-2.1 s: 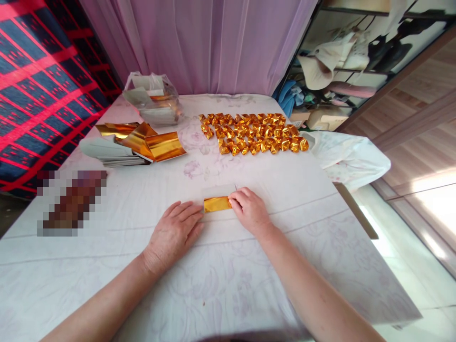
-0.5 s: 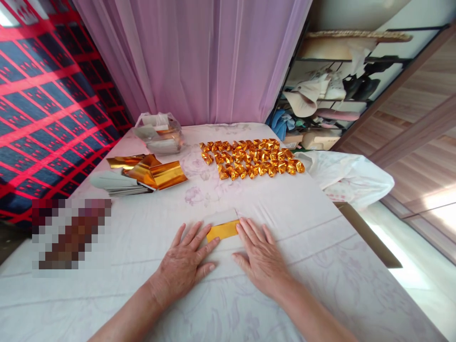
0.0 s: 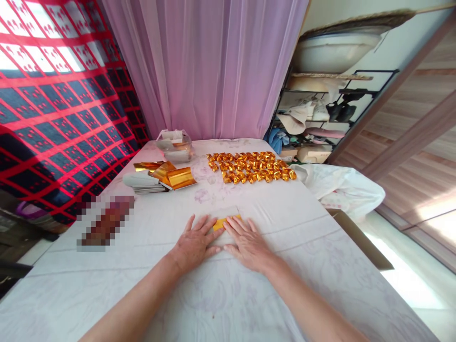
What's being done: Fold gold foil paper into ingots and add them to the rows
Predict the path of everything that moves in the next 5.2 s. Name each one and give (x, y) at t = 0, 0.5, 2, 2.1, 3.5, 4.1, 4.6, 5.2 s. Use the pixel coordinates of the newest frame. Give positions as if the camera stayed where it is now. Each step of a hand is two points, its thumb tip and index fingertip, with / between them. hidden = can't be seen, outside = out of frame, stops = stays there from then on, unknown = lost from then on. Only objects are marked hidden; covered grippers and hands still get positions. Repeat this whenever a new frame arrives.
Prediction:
left hand: (221, 250)/(224, 229) (216, 248)/(219, 230) (221, 235)/(220, 225) (218, 232)/(219, 224) (213, 220)/(214, 222) stops
right hand: (222, 246)/(222, 223) (227, 241)/(228, 219) (226, 226)/(221, 224) (225, 225)/(221, 224) (223, 221)/(225, 226) stops

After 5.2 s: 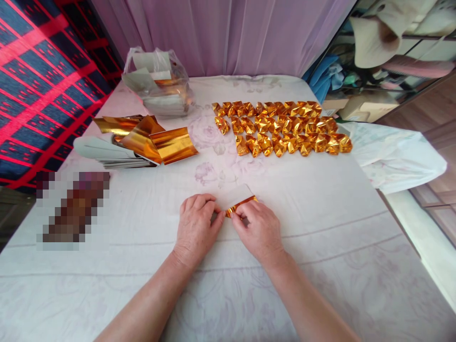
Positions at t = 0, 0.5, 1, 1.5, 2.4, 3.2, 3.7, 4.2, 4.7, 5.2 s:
gold foil paper sheet: (237, 204) (235, 204) (234, 205) (235, 205) (237, 206) (240, 209) (241, 209) (235, 210) (230, 215) (230, 215)
left hand: (220, 211)/(218, 214) (219, 211)/(220, 211) (225, 213)/(220, 211) (223, 212)/(220, 211) (216, 210)/(219, 210) (223, 212)/(219, 212) (228, 220)/(230, 216) (227, 219)/(225, 210) stops
right hand: (235, 212)/(238, 220) (236, 212)/(236, 218) (237, 213)/(236, 218) (231, 212)/(235, 216) (244, 218)/(239, 218) (262, 208)/(252, 206) (266, 216)/(249, 204) (252, 215)/(241, 212) (239, 227)/(233, 226) (244, 219)/(242, 220)

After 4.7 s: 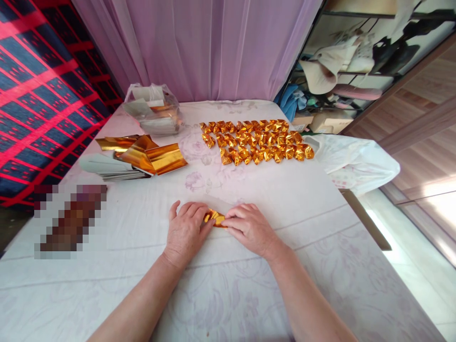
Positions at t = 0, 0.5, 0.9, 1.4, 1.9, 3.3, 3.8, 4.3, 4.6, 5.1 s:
left hand: (212, 217)/(210, 214) (214, 220)/(211, 213) (214, 219)/(211, 213) (215, 219)/(212, 213) (221, 219)/(212, 215) (218, 218)/(211, 216) (216, 218)/(211, 216) (214, 218)/(210, 216) stops
right hand: (225, 227)/(220, 226) (230, 220)/(228, 221) (229, 215)/(232, 220) (227, 214)/(232, 218) (228, 214)/(232, 218) (228, 215)/(229, 214) (233, 213)/(229, 216) (228, 227)/(218, 221) (226, 229)/(218, 222) (234, 228)/(225, 219)

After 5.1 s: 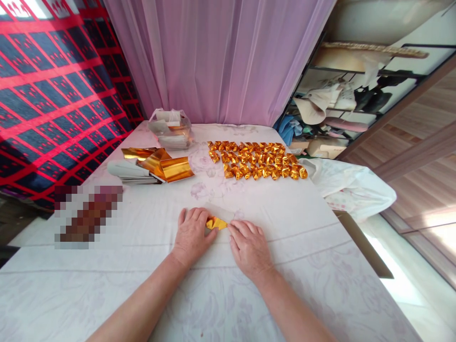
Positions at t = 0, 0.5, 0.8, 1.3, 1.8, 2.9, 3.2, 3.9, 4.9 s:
right hand: (233, 235)/(225, 226) (233, 234)/(227, 226) (235, 233)/(228, 227) (229, 236)/(223, 227) (232, 234)/(227, 226) (229, 235)/(224, 227) (226, 233)/(224, 226) (222, 233)/(223, 226) (233, 231)/(229, 229)

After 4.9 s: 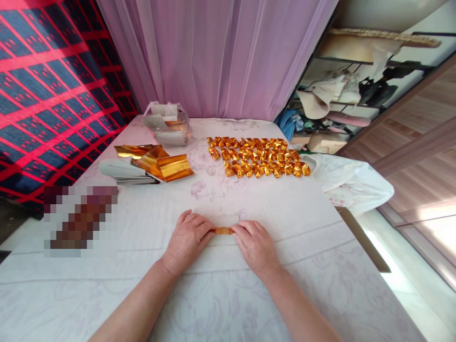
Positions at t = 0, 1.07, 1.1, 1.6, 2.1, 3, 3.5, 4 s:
left hand: (212, 232)/(214, 231) (213, 232)/(215, 233) (213, 232)/(215, 233) (213, 229)/(213, 235) (213, 228)/(212, 234) (213, 226)/(208, 231) (213, 227)/(206, 234) (212, 228)/(205, 236)

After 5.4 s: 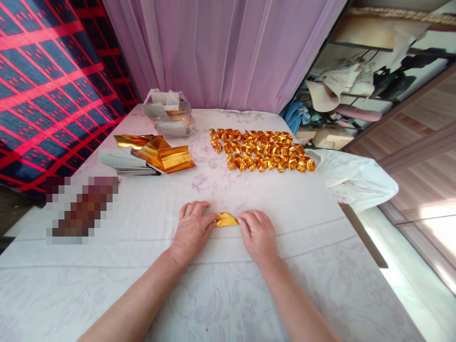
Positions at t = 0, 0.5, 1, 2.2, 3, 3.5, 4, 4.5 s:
left hand: (213, 220)/(219, 218) (212, 220)/(219, 216) (213, 220)/(219, 216) (213, 220)/(220, 215) (224, 240)/(225, 220) (215, 245)/(222, 226) (206, 247)/(210, 228) (221, 232)/(219, 215)
right hand: (241, 217)/(236, 219) (229, 221)/(230, 224) (234, 224)/(229, 212) (231, 244)/(226, 222) stops

